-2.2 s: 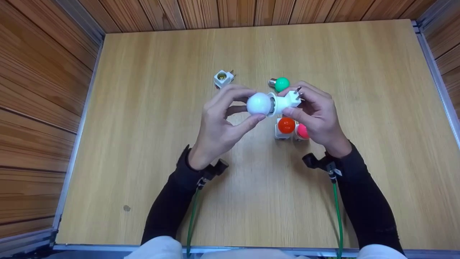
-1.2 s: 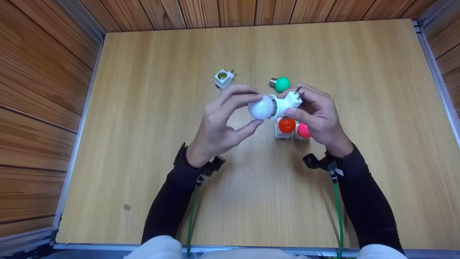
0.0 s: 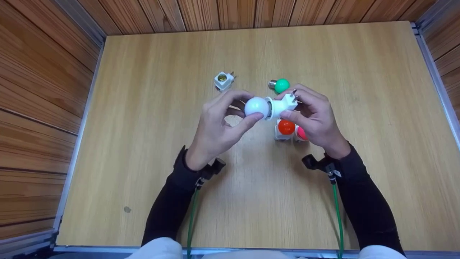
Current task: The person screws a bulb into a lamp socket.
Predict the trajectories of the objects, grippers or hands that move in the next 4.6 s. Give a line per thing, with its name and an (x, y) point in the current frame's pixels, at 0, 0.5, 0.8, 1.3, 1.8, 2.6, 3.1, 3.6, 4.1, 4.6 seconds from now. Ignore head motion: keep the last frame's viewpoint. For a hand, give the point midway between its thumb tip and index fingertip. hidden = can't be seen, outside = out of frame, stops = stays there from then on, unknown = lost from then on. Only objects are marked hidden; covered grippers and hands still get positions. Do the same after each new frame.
white light bulb: (257, 108) (257, 107) (257, 106) (258, 107) (259, 109) (260, 109) (264, 109) (270, 118) (270, 117) (265, 119)
left hand: (261, 108) (262, 109) (261, 108) (263, 109) (264, 110) (266, 109) (267, 110) (272, 115) (273, 116) (268, 120)
right hand: (282, 106) (282, 107) (281, 106) (282, 106) (284, 106) (284, 104) (291, 96) (287, 101) (292, 94) (313, 78)

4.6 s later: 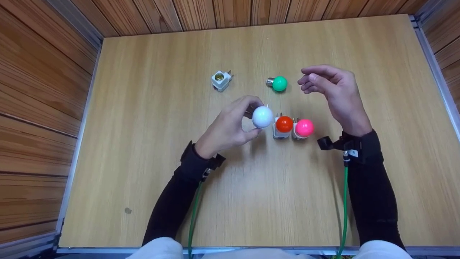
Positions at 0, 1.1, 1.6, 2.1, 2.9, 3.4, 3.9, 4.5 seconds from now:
white light bulb: (262, 117) (263, 131) stops
white square plug-in lamp socket: (221, 80) (221, 80) (221, 80) (221, 80) (222, 79) (222, 79) (223, 78) (230, 80)
green light bulb: (278, 83) (278, 83) (278, 83) (278, 83) (277, 83) (276, 82) (282, 78) (293, 73)
left hand: (265, 119) (266, 133) (257, 123) (231, 93) (224, 79) (223, 81) (223, 78) (232, 81)
right hand: (309, 75) (320, 66) (319, 67) (307, 73) (284, 83) (281, 83) (286, 78) (298, 74)

